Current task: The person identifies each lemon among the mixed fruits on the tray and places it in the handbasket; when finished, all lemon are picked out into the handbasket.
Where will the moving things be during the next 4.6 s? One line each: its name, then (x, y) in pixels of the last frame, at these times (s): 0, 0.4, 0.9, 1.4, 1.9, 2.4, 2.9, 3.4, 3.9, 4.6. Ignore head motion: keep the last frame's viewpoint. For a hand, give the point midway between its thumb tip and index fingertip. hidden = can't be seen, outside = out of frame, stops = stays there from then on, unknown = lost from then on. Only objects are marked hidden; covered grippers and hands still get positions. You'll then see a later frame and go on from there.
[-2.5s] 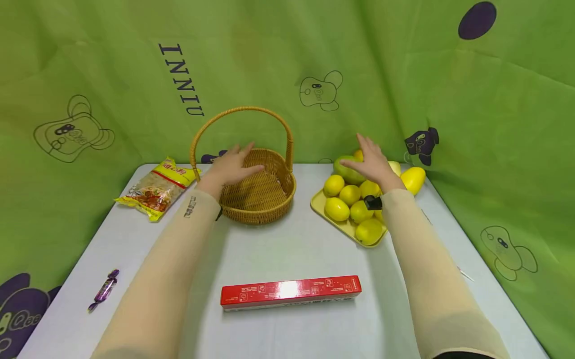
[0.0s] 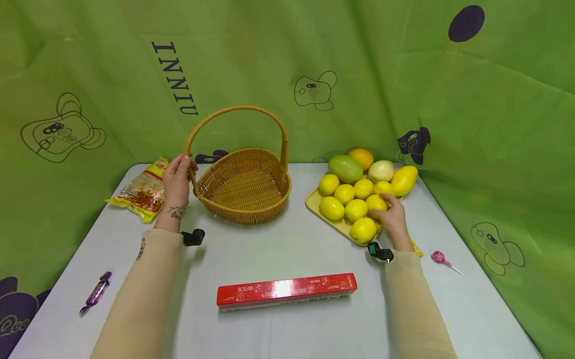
yellow lemon: (376, 205) (376, 206) (376, 187) (316, 172) (259, 184) (261, 200) stops
right hand: (377, 203) (378, 203) (379, 181) (315, 167) (258, 179) (242, 174) (299, 164) (360, 188) (367, 219) (360, 228)

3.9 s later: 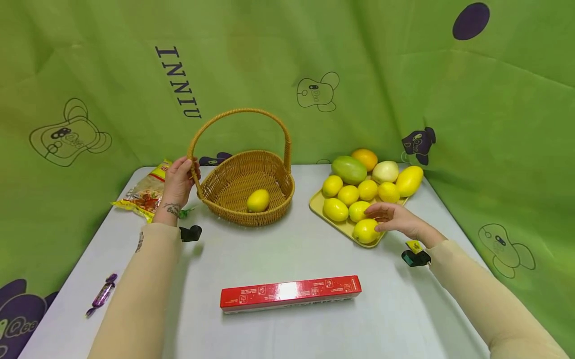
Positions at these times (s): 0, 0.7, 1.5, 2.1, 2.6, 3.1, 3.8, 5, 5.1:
yellow lemon: (367, 231) (366, 230) (351, 196) (262, 182) (231, 186) (229, 204) stops
right hand: (371, 221) (364, 229) (347, 194) (258, 179) (226, 179) (270, 175) (391, 173) (385, 186) (383, 180)

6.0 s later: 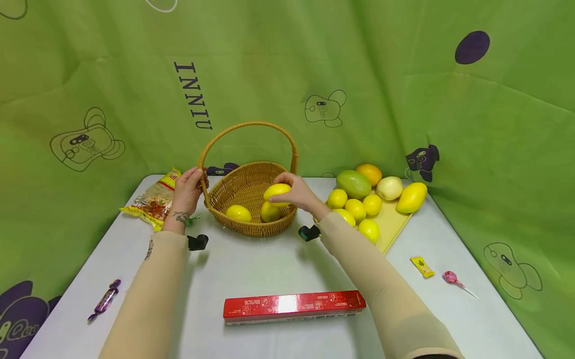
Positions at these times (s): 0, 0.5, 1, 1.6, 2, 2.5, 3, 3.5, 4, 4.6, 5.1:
yellow lemon: (278, 193) (283, 204) stops
yellow lemon: (368, 231) (368, 231) (368, 231) (368, 231) (369, 230) (367, 211) (303, 185) (262, 182) (266, 200) stops
right hand: (271, 191) (280, 183) (343, 191) (375, 217) (368, 225) (367, 209) (302, 183) (261, 174) (291, 180) (379, 181) (380, 193)

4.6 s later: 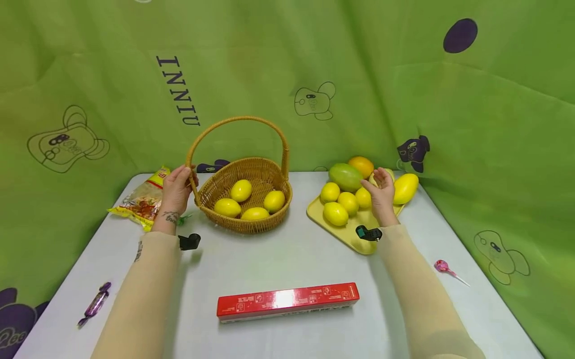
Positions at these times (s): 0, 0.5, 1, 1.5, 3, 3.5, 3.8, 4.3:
yellow lemon: (364, 197) (364, 197) (364, 196) (369, 188) (227, 189) stops
right hand: (371, 174) (372, 187) (367, 190) (371, 181) (248, 172) (290, 169) (330, 168) (365, 189)

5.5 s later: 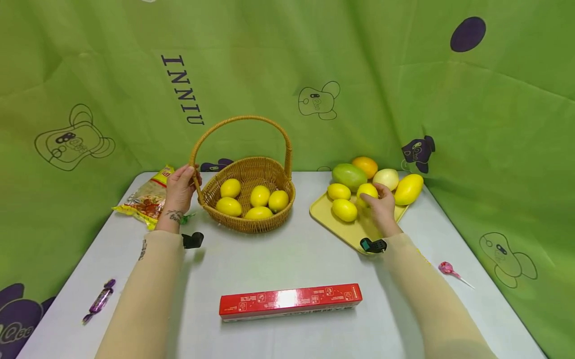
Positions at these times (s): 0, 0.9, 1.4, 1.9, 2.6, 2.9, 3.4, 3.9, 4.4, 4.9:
yellow lemon: (367, 194) (288, 179) (241, 208) stops
yellow lemon: (344, 210) (344, 210) (344, 210) (344, 210) (344, 210) (344, 208) (343, 209) (342, 203) (316, 188) (271, 179)
right hand: (368, 189) (287, 173) (249, 177) (289, 173) (350, 192) (347, 201) (343, 207) (341, 201) (313, 186) (269, 176)

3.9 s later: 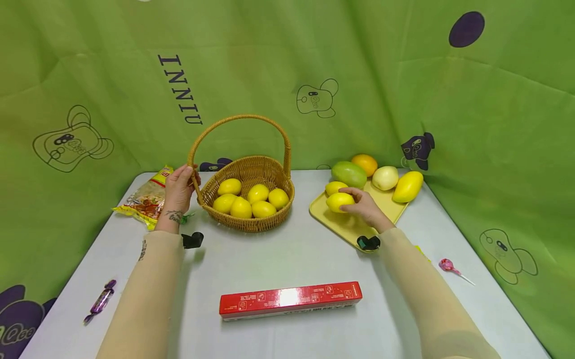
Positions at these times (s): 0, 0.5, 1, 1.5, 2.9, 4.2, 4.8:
yellow lemon: (341, 201) (314, 187) (269, 178) (242, 187) stops
yellow lemon: (336, 187) (336, 187) (336, 187) (336, 187) (336, 187) (332, 188) (299, 181)
right hand: (340, 199) (312, 185) (267, 175) (253, 168) (336, 182) (331, 186) (298, 180)

